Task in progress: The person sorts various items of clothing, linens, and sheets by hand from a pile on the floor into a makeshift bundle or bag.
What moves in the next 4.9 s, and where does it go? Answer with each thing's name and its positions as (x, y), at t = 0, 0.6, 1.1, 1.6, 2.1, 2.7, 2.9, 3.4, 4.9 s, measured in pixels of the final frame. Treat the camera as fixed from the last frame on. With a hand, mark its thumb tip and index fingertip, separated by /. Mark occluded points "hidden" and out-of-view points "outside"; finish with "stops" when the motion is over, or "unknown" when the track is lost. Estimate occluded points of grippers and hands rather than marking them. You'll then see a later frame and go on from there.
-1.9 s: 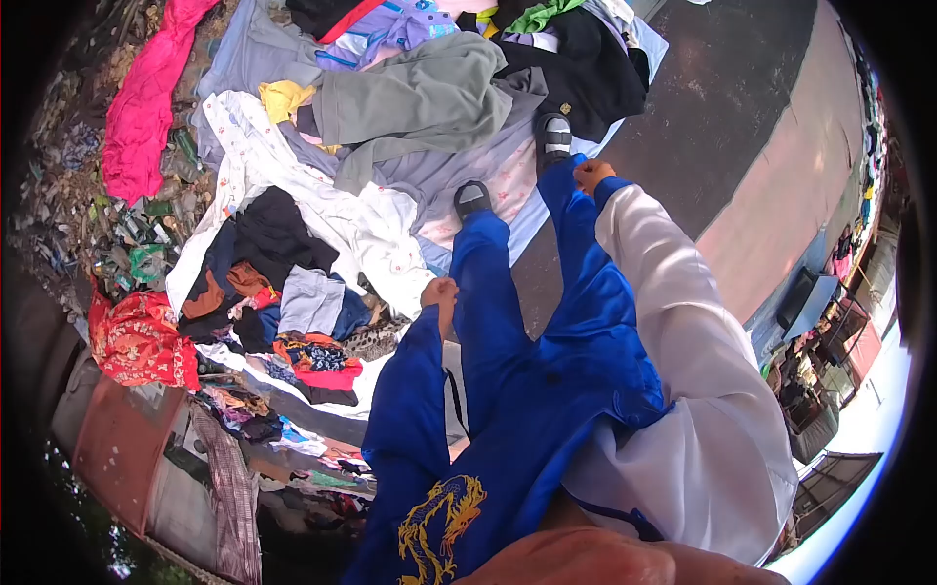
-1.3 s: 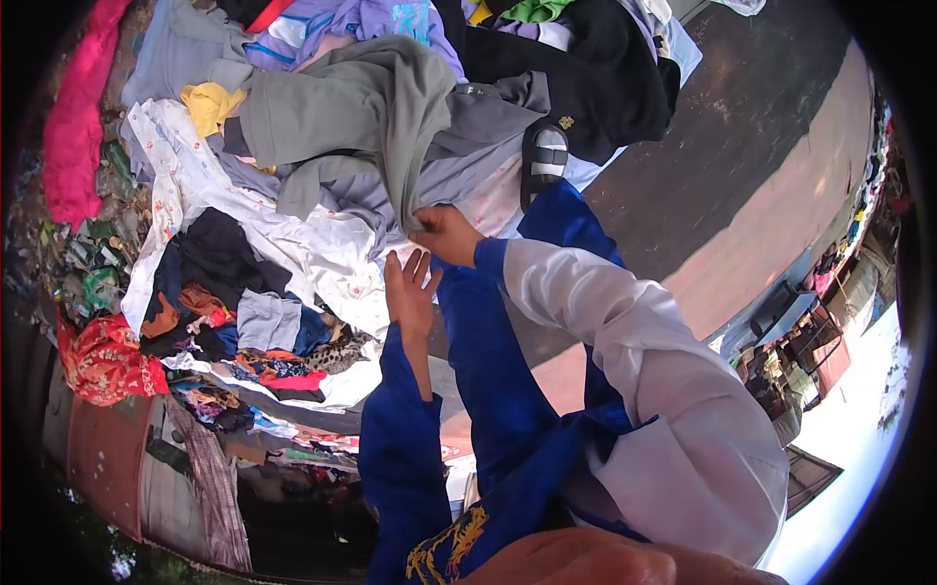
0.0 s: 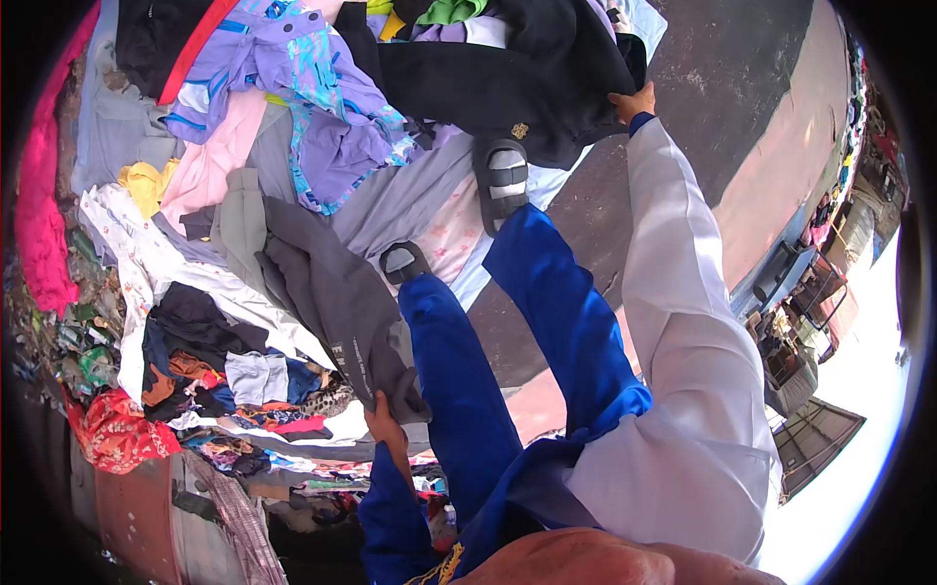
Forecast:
grey-green garment: (242, 227) (238, 217) (272, 210) (251, 218) (248, 239) (217, 303) (205, 373) hidden hidden
dark grey garment: (334, 300) (283, 233) (318, 257) (311, 236) (314, 250) (300, 250) hidden hidden hidden
black garment with gold emblem: (520, 85) (362, 305) (397, 309) (413, 261) (454, 405) (444, 423) (443, 444) (429, 477) (513, 514)
lilac and black jacket: (471, 31) (471, 31) (505, 68) (369, 343) (357, 310) (337, 366) (330, 404) (320, 482) (487, 529)
purple jacket with turquoise pattern: (300, 91) (300, 91) (300, 91) (300, 91) (300, 91) (235, 139) (281, 187) outside (461, 566)
left hand: (379, 390)/(376, 380) (391, 445)/(387, 419) (405, 419)/(392, 403) (417, 433)/(416, 417) (404, 420)/(401, 407) (394, 452)/(392, 437) (394, 486)/(391, 471) (374, 540)/(384, 524) (528, 567)/(531, 550)
right hand: (611, 95)/(643, 84) (437, 468)/(396, 438) (606, 100)/(624, 63) (465, 460)/(427, 433) (366, 94)/(384, 73) (342, 229)/(340, 173) (501, 320)/(452, 231) unknown

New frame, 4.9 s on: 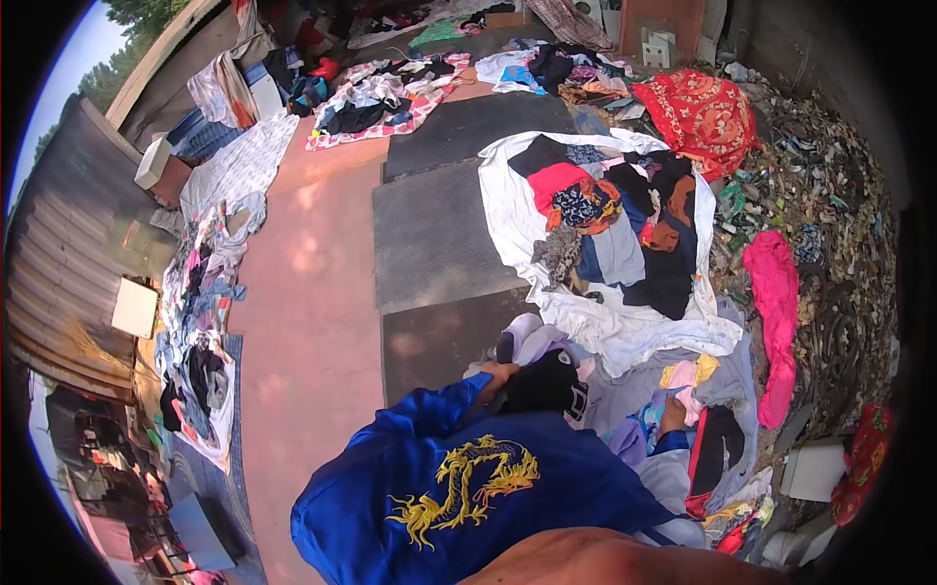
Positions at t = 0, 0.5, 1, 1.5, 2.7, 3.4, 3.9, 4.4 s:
black garment with gold emblem: (539, 392) (447, 293) (413, 181) (397, 123) hidden hidden hidden hidden
purple jacket with turquoise pattern: (644, 436) (511, 265) (444, 198) (422, 141) (395, 75) (401, 37) (400, 32) (397, 21)
left hand: (516, 368)/(508, 374) (438, 252)/(457, 272) (410, 166)/(419, 176) (383, 110)/(388, 118) (377, 50)/(381, 56) (388, 19)/(392, 22) (390, 14)/(392, 17) outside
right hand: (669, 393)/(663, 403) (452, 281)/(455, 269) (411, 183)/(402, 174) (483, 118)/(486, 117) (502, 41)/(503, 42) (478, 14)/(477, 15) (469, 9)/(468, 10) outside

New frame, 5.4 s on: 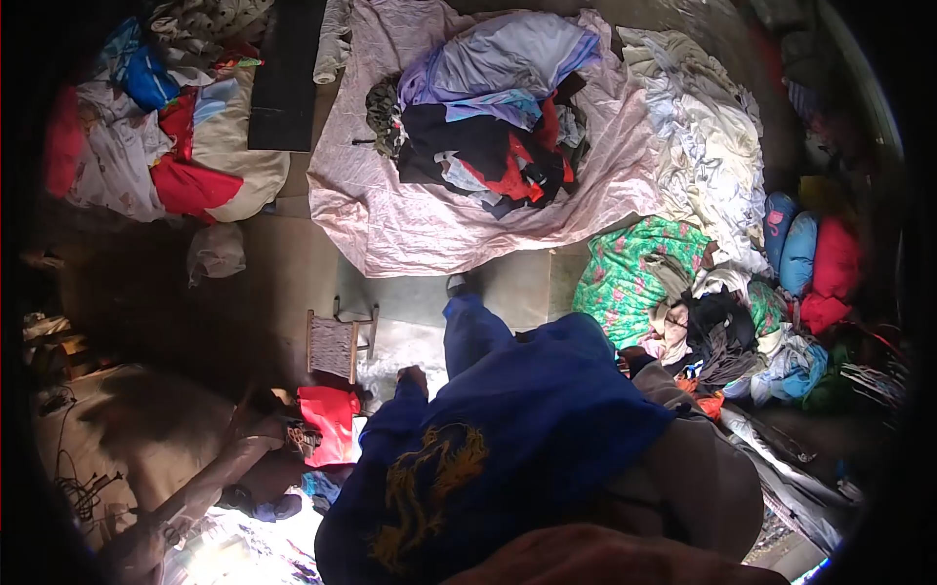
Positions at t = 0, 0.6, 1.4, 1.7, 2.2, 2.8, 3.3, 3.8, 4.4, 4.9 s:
pink floral sheet: (476, 183) (476, 183) (476, 183) (428, 225) (381, 199) (425, 136) (592, 107) (616, 110) (624, 136) (612, 156)
left hand: (423, 381)/(416, 378) (367, 341)/(366, 342) (356, 219)/(355, 223) (344, 219)/(346, 221) (278, 252)/(277, 254) (283, 20)/(278, 8) (514, 65)/(513, 55) (519, 103)/(517, 92) (513, 95)/(501, 86) (493, 108)/(490, 93)
right hand: (620, 349)/(621, 354) (535, 243)/(537, 246) (514, 358)/(518, 362) (509, 358)/(512, 364) (516, 339)/(518, 347) (512, 279)/(513, 282) (489, 91)/(492, 88) (537, 84)/(534, 85) (657, 230)/(656, 235) (662, 208)/(666, 209)

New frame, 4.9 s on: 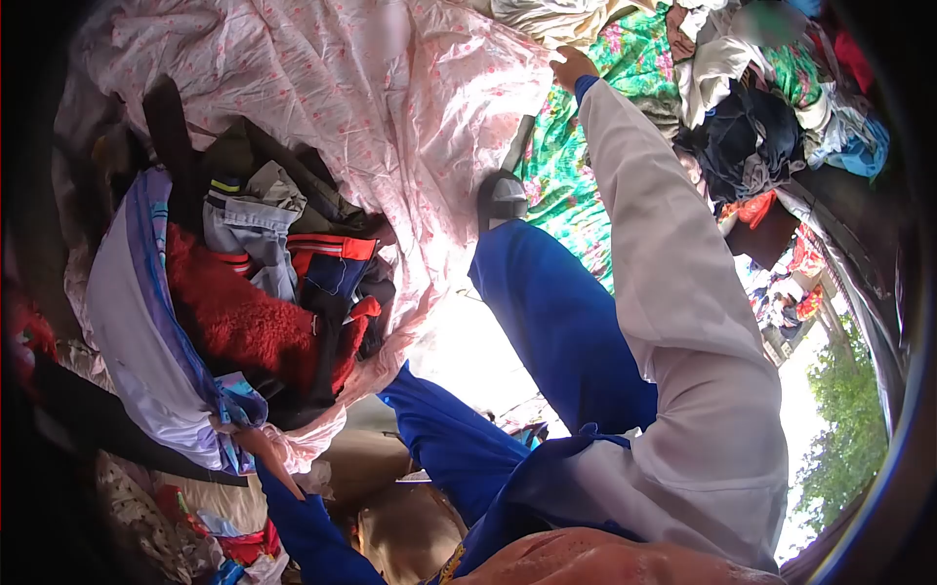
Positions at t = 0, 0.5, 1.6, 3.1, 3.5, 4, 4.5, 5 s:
pink floral sheet: (359, 124) (351, 152) hidden hidden hidden hidden hidden (89, 292)
left hand: (231, 408)/(209, 413) (233, 401)/(218, 403) outside outside outside outside outside (115, 520)/(117, 519)
right hand: (553, 62)/(559, 48) (598, 98)/(605, 96) unknown

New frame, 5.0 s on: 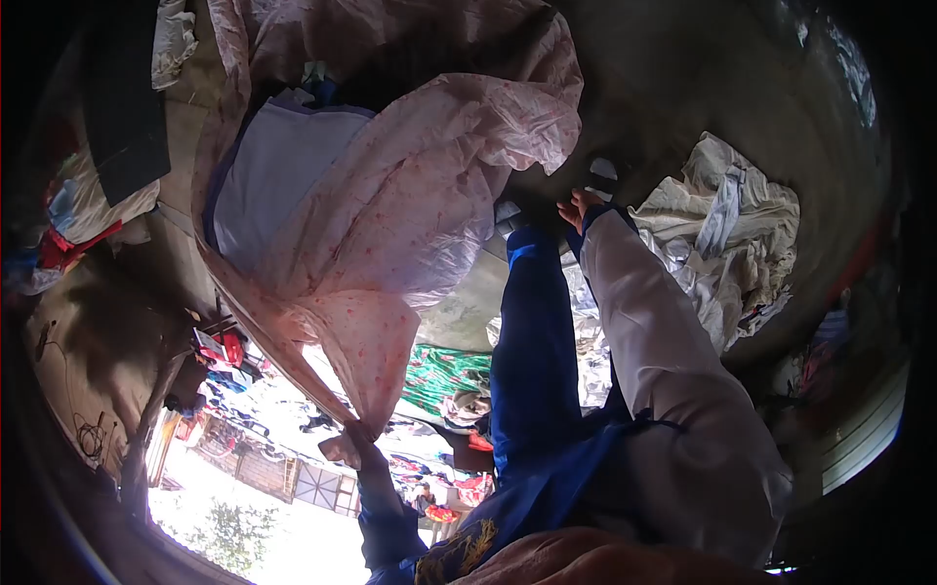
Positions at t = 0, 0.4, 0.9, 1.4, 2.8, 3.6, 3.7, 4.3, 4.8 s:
purple jacket with turquoise pattern: (278, 175) (278, 175) (278, 175) (278, 175) (278, 175) (278, 175) (278, 175) (278, 175) (139, 373)
pink floral sheet: (388, 197) (391, 190) (356, 246) (268, 527) (188, 528) (258, 549) (265, 562) (229, 527) (185, 384)
left hand: (345, 424)/(358, 428) (356, 412)/(371, 416) (305, 450)/(320, 446) (236, 503)/(262, 507) (190, 503)/(192, 497) (238, 540)/(231, 525) (244, 552)/(233, 536) (264, 518)/(270, 518) (231, 527)/(233, 522)
right hand: (575, 188)/(573, 194) (565, 151)/(559, 151) (803, 199)/(796, 199) (241, 569)/(220, 558) (129, 523)/(124, 519) (238, 550)/(233, 548) (245, 563)/(242, 562) (265, 549)/(257, 544) outside

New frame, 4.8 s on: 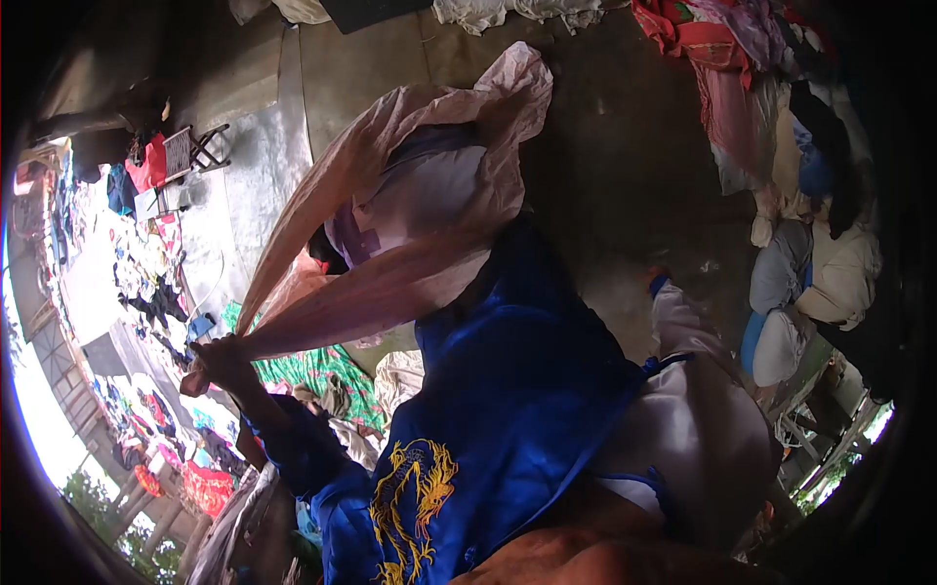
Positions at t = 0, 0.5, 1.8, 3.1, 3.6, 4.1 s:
purple jacket with turquoise pattern: (417, 190) (442, 166) (448, 199) hidden hidden hidden
pink floral sheet: (403, 227) (427, 187) (427, 132) (465, 389) (476, 316) (480, 294)
left hand: (206, 348)/(207, 344) (319, 284)/(312, 274) (404, 222)/(400, 222) (398, 403)/(418, 404) (451, 269)/(461, 276) (451, 241)/(454, 253)
right hand: (641, 270)/(642, 271) (602, 188)/(601, 192) (530, 63)/(537, 50) (531, 274)/(536, 257) (487, 277)/(455, 256) (464, 200)/(467, 186)

